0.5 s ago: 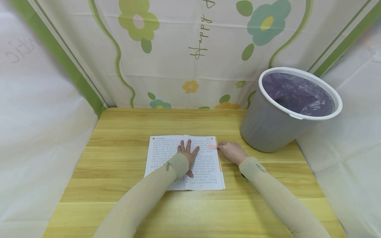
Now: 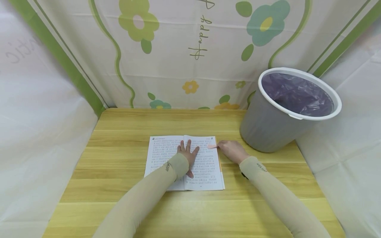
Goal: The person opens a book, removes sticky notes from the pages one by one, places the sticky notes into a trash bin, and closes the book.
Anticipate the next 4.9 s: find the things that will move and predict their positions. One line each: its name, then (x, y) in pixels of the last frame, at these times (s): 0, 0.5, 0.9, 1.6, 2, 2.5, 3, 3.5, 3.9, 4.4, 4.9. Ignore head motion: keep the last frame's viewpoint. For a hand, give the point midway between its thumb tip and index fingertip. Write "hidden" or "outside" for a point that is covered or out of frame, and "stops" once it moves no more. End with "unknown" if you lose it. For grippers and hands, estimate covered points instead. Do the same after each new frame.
pink sticky note: (213, 147) (214, 146) (216, 145) (223, 131) (231, 119) (262, 99) (285, 91) (293, 90) (294, 89) hidden hidden
right hand: (219, 147) (220, 145) (223, 142) (230, 132) (242, 121) (275, 102) (299, 94) (306, 94) stops

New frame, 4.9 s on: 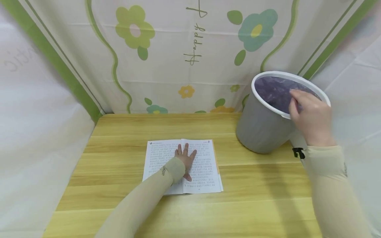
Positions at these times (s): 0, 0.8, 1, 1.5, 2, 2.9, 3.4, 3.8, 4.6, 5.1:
left hand: (193, 166) (193, 166) (193, 166) (194, 166) (193, 165) (177, 159) (151, 157) (158, 159) (157, 155) (161, 161)
right hand: (295, 94) (247, 138) (238, 146) (232, 152) (224, 154) (216, 160) (213, 154) (204, 154) (181, 175) (182, 181)

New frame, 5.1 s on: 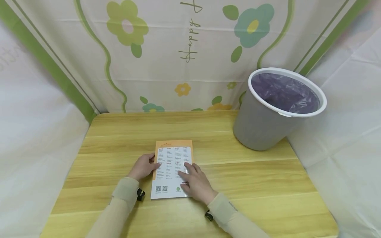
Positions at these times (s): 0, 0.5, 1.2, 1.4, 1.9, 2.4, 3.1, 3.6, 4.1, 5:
paperback book with illustrated cover: (173, 169) (173, 168) (174, 168) (174, 168) (173, 169) (173, 167) (181, 156) (190, 140) (191, 150) (190, 159)
left hand: (157, 160) (158, 162) (157, 161) (157, 160) (156, 160) (155, 160) (159, 156) (172, 142) (177, 137) (176, 148)
right hand: (179, 180) (179, 180) (194, 173) (195, 179) (191, 181) (187, 178) (194, 165) (205, 162) (200, 170) (210, 163)

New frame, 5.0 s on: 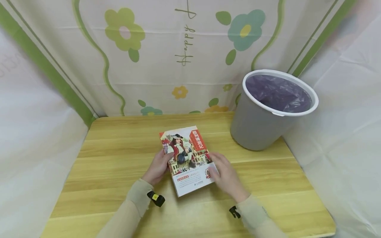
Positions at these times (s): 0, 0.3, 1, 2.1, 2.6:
paperback book with illustrated cover: (188, 159) (192, 165) (194, 165) (193, 161) (193, 161)
left hand: (174, 149) (178, 153) (180, 155) (177, 151) (176, 150)

